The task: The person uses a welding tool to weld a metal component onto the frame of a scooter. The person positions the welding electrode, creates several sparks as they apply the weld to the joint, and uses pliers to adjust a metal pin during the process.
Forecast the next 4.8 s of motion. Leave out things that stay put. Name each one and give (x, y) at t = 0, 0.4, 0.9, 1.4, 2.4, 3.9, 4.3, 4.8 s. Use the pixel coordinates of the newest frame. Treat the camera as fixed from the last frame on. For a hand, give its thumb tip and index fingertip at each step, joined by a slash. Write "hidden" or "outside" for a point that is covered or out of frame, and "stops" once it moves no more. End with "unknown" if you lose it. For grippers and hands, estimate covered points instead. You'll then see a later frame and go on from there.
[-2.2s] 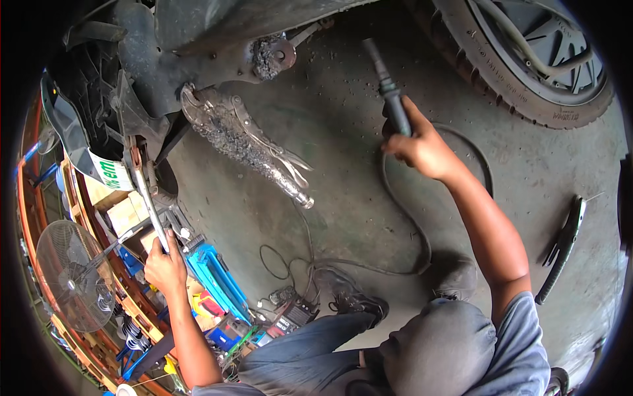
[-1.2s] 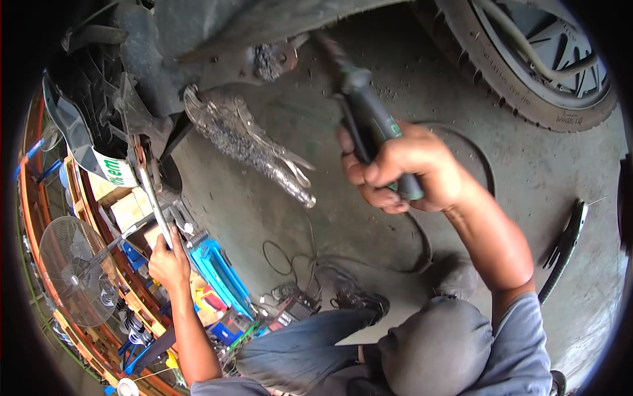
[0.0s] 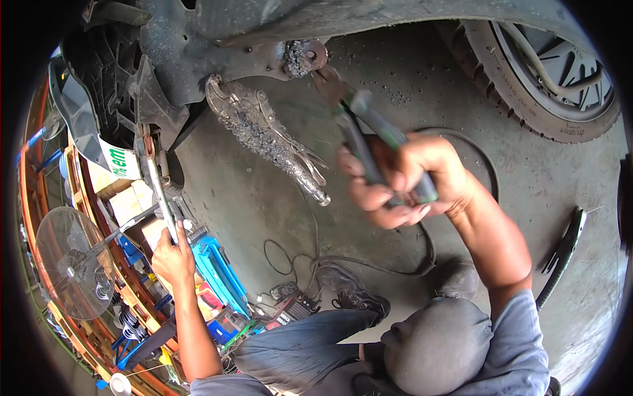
green and gray handled pliers: (366, 129) (410, 131) (363, 138) (445, 206) (431, 225) stops
black welding electrode holder with rod: (567, 242) (567, 242) (567, 242) (567, 242) (570, 232) (466, 162) (450, 173) (472, 181)
left hand: (178, 222)/(172, 234) (177, 223)/(172, 236) (180, 220)/(174, 229) (177, 216)/(171, 226) (182, 206)/(177, 215) (181, 212)/(177, 223) stops
right hand: (398, 137)/(387, 145) (410, 141)/(403, 149) (389, 191)/(355, 193) (456, 224)/(466, 195) (557, 265)/(574, 256) (448, 211)/(470, 175) (439, 222)/(461, 188) (458, 226)/(479, 190)

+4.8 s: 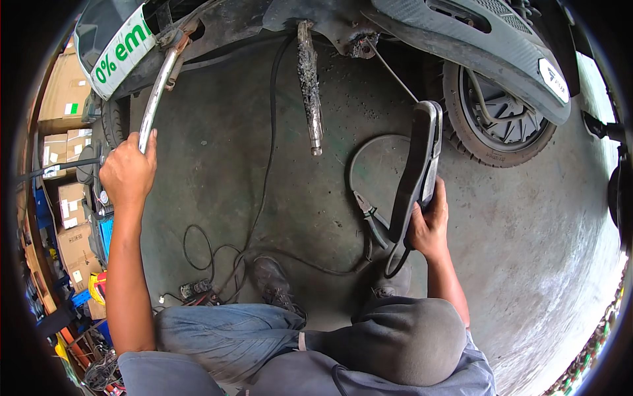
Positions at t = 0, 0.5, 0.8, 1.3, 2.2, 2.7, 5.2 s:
black welding electrode holder with rod: (418, 173) (411, 165) (411, 166) (409, 166) (419, 175) (430, 166) (417, 166)
right hand: (411, 198)/(428, 173) (403, 194)/(422, 168) (404, 194)/(423, 168) (402, 195)/(420, 170) (407, 197)/(406, 180) (414, 191)/(423, 170) (407, 192)/(419, 168)

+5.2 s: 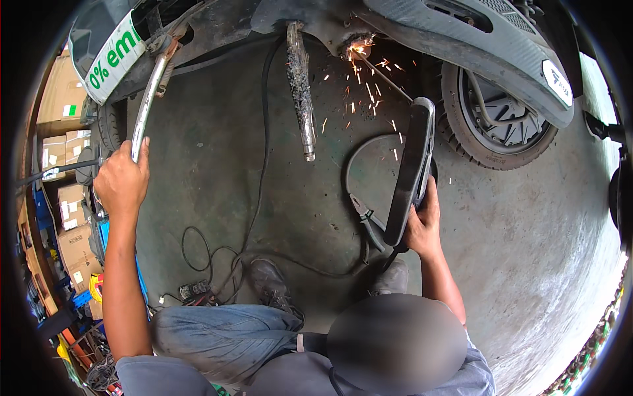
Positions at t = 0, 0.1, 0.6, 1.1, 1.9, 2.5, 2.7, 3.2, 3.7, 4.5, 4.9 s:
black welding electrode holder with rod: (413, 170) (413, 170) (414, 170) (436, 175) (414, 154) (411, 151) (410, 147) (410, 134) (407, 132) (417, 141) (415, 138)
right hand: (402, 197)/(415, 172) (405, 196)/(421, 167) (403, 198)/(420, 168) (431, 193)/(415, 172) (396, 175)/(394, 173) (398, 174)/(391, 168) (407, 170)/(394, 165) (415, 155)/(400, 137) (415, 153)/(398, 136) (426, 163)/(404, 147) (416, 157)/(403, 144)

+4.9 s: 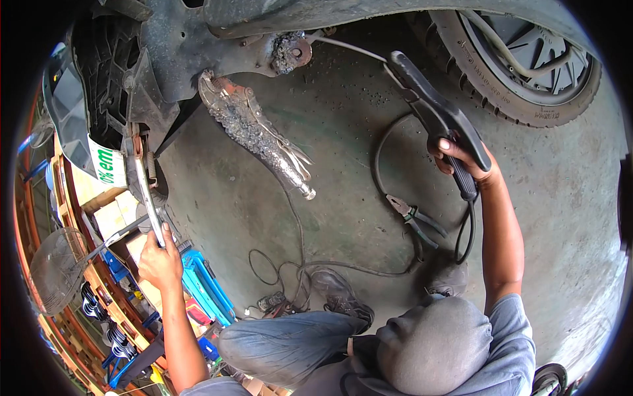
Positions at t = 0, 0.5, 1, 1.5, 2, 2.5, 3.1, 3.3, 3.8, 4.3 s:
black welding electrode holder with rod: (436, 117) (438, 121) (439, 120) (437, 119) (463, 182) (446, 168) (455, 153) (412, 131) (432, 126) (414, 167)
right hand: (442, 145)/(426, 125) (449, 157)/(427, 120) (450, 156)/(428, 118) (444, 154)/(431, 123) (458, 213)/(483, 168) (450, 203)/(467, 153) (434, 197)/(470, 138) (429, 195)/(459, 124) (423, 184)/(451, 115) (423, 201)/(443, 158)

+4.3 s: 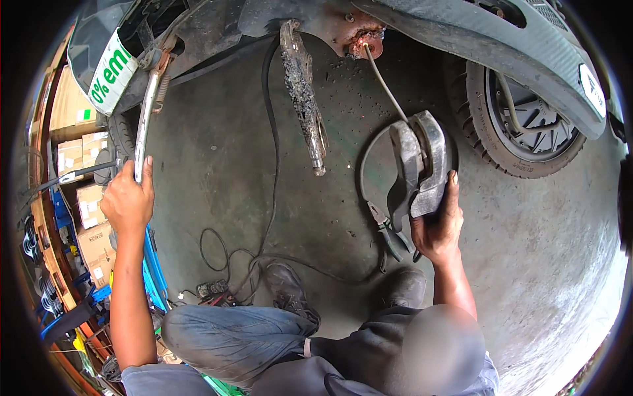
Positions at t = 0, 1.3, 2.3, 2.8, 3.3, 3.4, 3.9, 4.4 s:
black welding electrode holder with rod: (418, 173) (460, 174) (406, 202) (406, 227) (398, 210) (398, 210) (409, 216) (411, 153)
right hand: (413, 207)/(449, 169) (425, 219)/(445, 175) (401, 245)/(420, 193) (404, 262)/(419, 212) (398, 247)/(415, 195) (399, 248)/(416, 196) (415, 252)/(411, 209) (400, 197)/(429, 140)

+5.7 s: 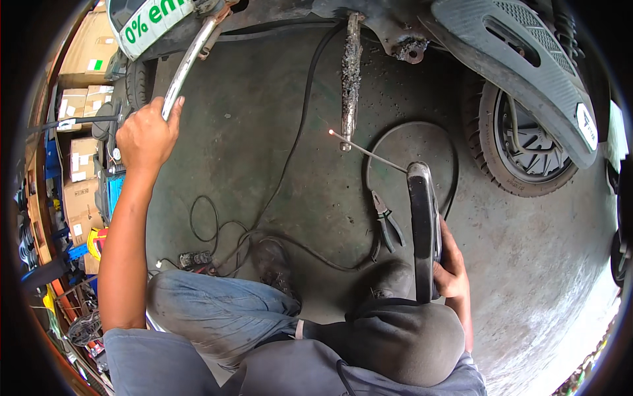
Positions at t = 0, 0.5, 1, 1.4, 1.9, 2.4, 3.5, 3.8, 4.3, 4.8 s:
black welding electrode holder with rod: (423, 228) (461, 205) (421, 218) (430, 189) (437, 209) (426, 203) (440, 222) (446, 229) (437, 239) (430, 245)
left hand: (179, 100)/(157, 113) (182, 98)/(162, 110) (185, 94)/(165, 105) (187, 91)/(168, 103) (187, 91)/(167, 103) (187, 91)/(167, 103) (187, 91)/(166, 101) (185, 91)/(165, 101) (183, 87)/(162, 92) (383, 230)/(368, 231)
right hand: (423, 262)/(433, 215) (453, 240)/(481, 193) (431, 247)/(449, 208) (433, 227)/(456, 183) (427, 234)/(456, 192) (433, 236)/(452, 198) (456, 246)/(428, 234) (462, 252)/(429, 227) (434, 258)/(436, 237) (423, 272)/(431, 257)

